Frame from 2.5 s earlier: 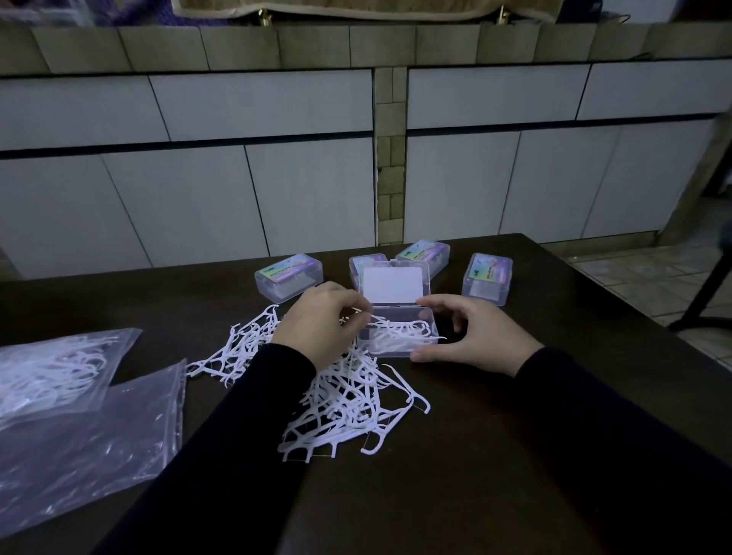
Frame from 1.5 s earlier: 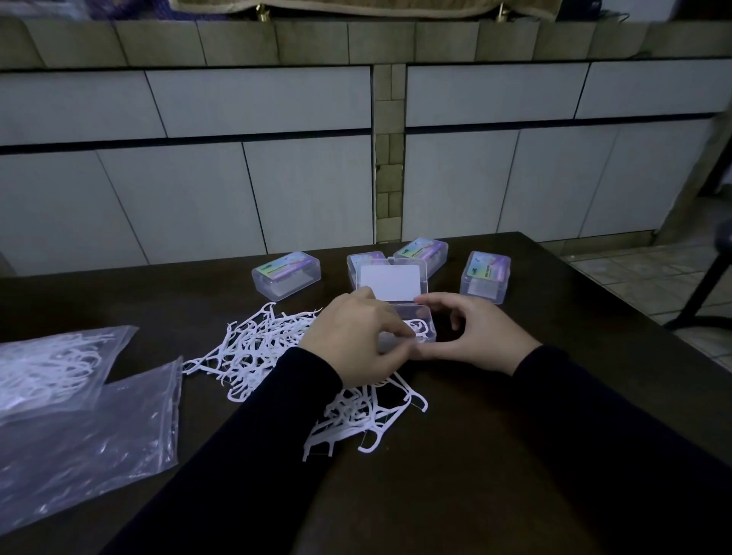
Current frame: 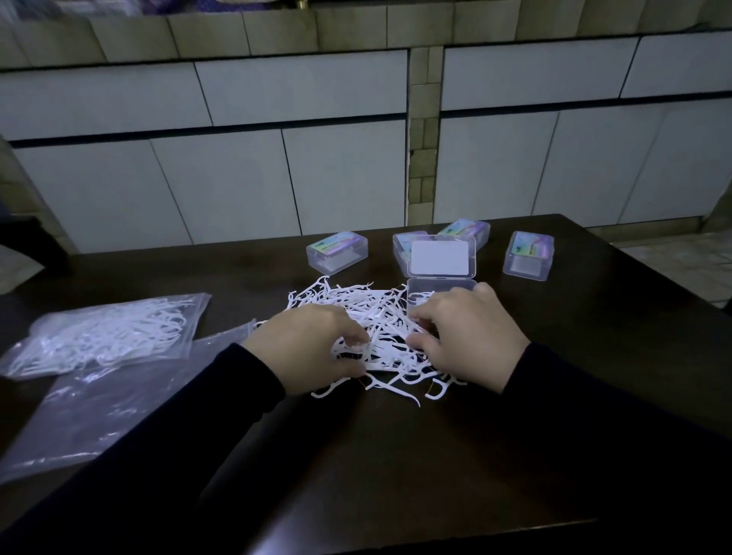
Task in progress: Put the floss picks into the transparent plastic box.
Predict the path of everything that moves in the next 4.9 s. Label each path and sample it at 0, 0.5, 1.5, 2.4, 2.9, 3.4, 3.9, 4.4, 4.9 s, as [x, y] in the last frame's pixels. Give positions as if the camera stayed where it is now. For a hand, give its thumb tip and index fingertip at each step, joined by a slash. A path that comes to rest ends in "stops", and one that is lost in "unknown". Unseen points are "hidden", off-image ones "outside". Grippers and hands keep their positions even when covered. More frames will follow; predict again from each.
small bunch of white floss picks: hidden [366, 335] [416, 222] [411, 217] [433, 286] [452, 294] [445, 295] [438, 296] [460, 295]
left hand: [371, 362]/[375, 333] [372, 334]/[375, 331] [398, 223]/[400, 226] [398, 218]/[405, 222] [424, 267]/[424, 261] [450, 283]/[455, 272] [483, 300]/[488, 296] [416, 267]/[410, 256] [456, 267]/[450, 250]
right hand: [399, 327]/[410, 321] [414, 301]/[407, 293] [458, 263]/[448, 256] [446, 302]/[461, 265] [447, 315]/[453, 270] [446, 315]/[453, 269] [455, 314]/[452, 270] [446, 316]/[453, 268] [446, 315]/[451, 270]

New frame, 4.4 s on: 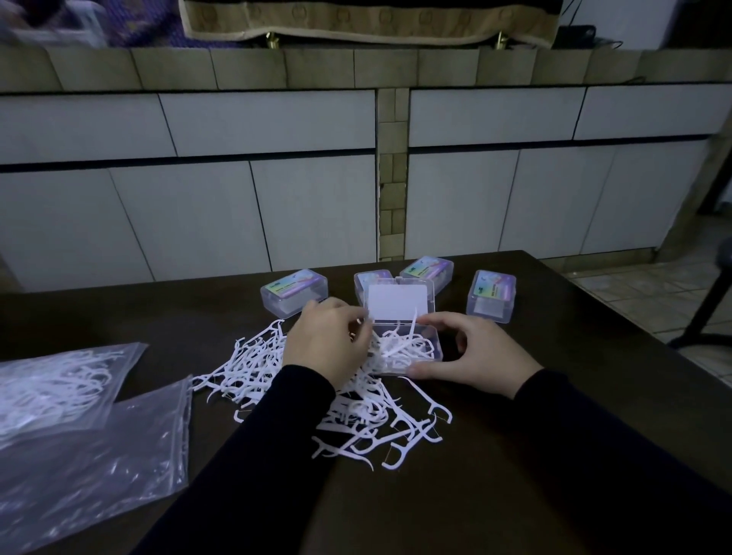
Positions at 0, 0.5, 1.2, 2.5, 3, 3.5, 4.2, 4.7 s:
small bunch of white floss picks: [397, 343] [419, 343] [404, 348] [404, 348] hidden hidden hidden hidden
tangled bunch of white floss picks: hidden hidden hidden hidden hidden hidden [255, 359] [250, 327]
few white floss picks: hidden hidden hidden hidden hidden hidden [297, 349] [302, 317]
left hand: [372, 313]/[368, 299] [414, 313]/[408, 294] [411, 307]/[417, 298] [386, 336]/[389, 328] [313, 359]/[312, 349] [255, 371]/[225, 372] [256, 366]/[248, 368] [244, 322]/[239, 335]
right hand: [404, 368]/[413, 313] [404, 367]/[411, 315] [404, 372]/[411, 318] [402, 367]/[416, 310] [354, 383]/[358, 353] [303, 349]/[300, 323] [291, 350]/[292, 341] [302, 319]/[308, 317]

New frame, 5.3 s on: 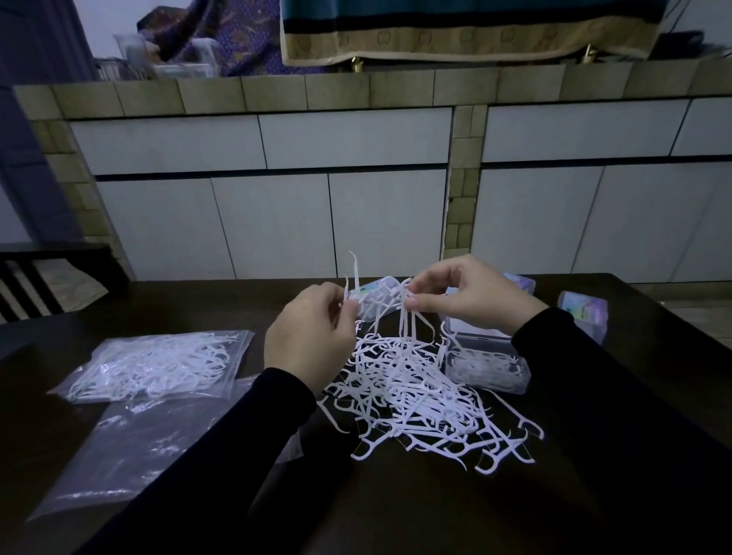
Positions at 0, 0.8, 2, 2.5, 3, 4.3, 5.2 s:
tangled bunch of white floss picks: [356, 293] [391, 278] [464, 338] [486, 355] [482, 355] [493, 357] [486, 355]
few white floss picks: [408, 308] [468, 299] [489, 364] hidden hidden hidden hidden
left hand: [353, 292]/[348, 305] [374, 278]/[369, 296] [452, 316]/[448, 322] [487, 335]/[472, 311] [468, 335]/[467, 325] [488, 326]/[493, 327] [468, 325]/[475, 313]
right hand: [400, 302]/[401, 296] [463, 291]/[460, 287] [490, 356]/[492, 333] [498, 381]/[496, 334] stops

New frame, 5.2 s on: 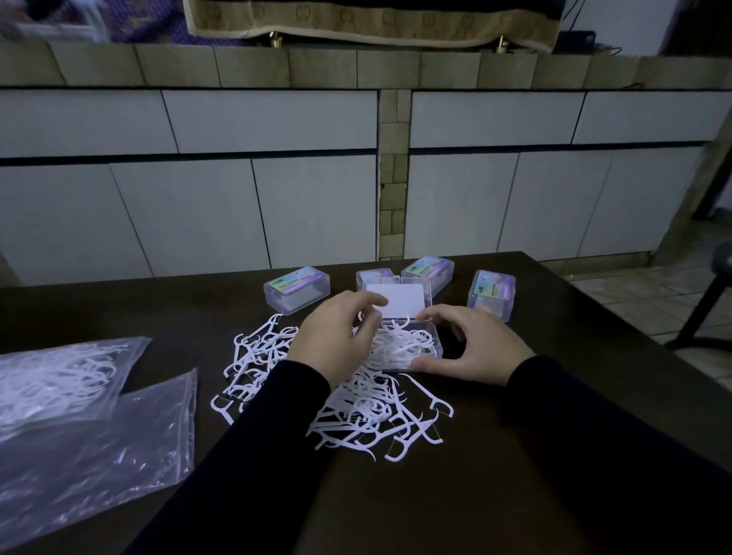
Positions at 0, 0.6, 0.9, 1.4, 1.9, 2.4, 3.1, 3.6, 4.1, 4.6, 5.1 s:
tangled bunch of white floss picks: [400, 339] [403, 337] [400, 335] [408, 340] [411, 328] [408, 336] [404, 336] [406, 334] [421, 338] [419, 341] [404, 342]
left hand: [382, 309]/[389, 297] [388, 321]/[390, 313] [373, 314]/[378, 295] [388, 325]/[389, 321] [424, 348]/[412, 342] [395, 318]/[393, 310] [388, 298]/[380, 283] [390, 325]/[386, 322] [415, 320]/[406, 312] [407, 311]/[413, 306] [393, 311]/[371, 294]

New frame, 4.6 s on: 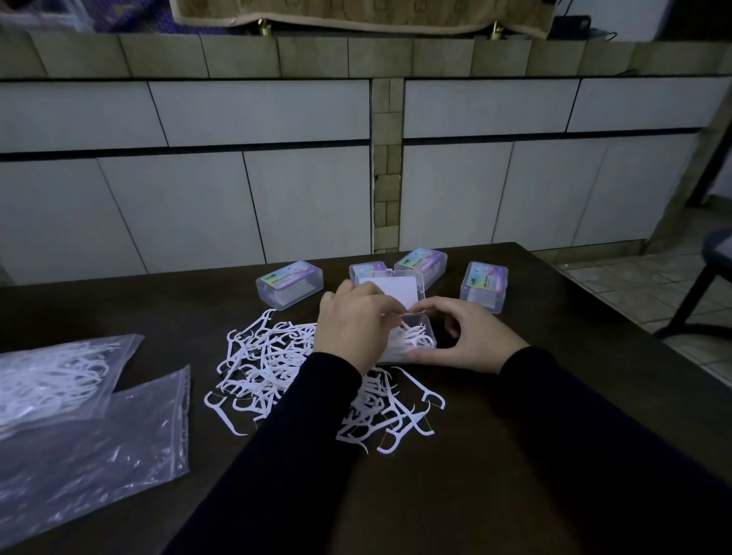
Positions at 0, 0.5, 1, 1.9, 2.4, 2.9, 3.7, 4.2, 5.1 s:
tangled bunch of white floss picks: [412, 334] [396, 335] [405, 333] [399, 334] [412, 337] [418, 338] [417, 337] [416, 336] [409, 339]
left hand: [399, 305]/[406, 300] [385, 305]/[364, 288] [381, 309]/[384, 308] [377, 321]/[384, 316] [395, 319]/[406, 311] [400, 321]/[422, 320] [435, 350]/[439, 343] [422, 351]/[429, 339] [398, 323]/[402, 314]

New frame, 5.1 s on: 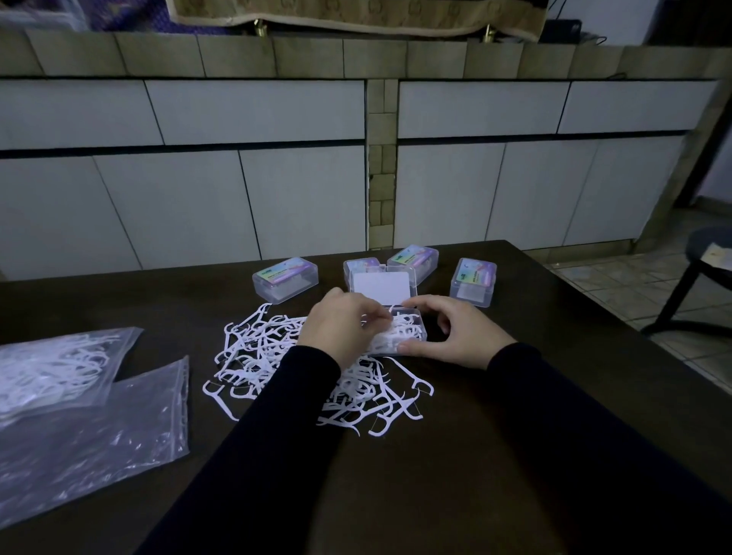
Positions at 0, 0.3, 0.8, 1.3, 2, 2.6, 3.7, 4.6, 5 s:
tangled bunch of white floss picks: [400, 330] [402, 329] [392, 330] [409, 328] [375, 333] stops
white floss pick: hidden hidden hidden hidden hidden [358, 350] [359, 305] [407, 313] [389, 325]
left hand: [390, 315]/[394, 307] [390, 314]/[396, 308] [370, 324]/[368, 324] [400, 318]/[413, 315] [348, 377]/[332, 333] [325, 349]/[320, 349] [305, 281]/[306, 280] [399, 307]/[400, 295] [355, 312]/[355, 297]
right hand: [398, 343]/[401, 298] [398, 343]/[401, 298] [398, 344]/[400, 298] [398, 343]/[399, 300] [344, 385]/[358, 361] [361, 347]/[363, 347] [377, 308]/[379, 310] [390, 324]/[400, 292] [395, 344]/[403, 300]

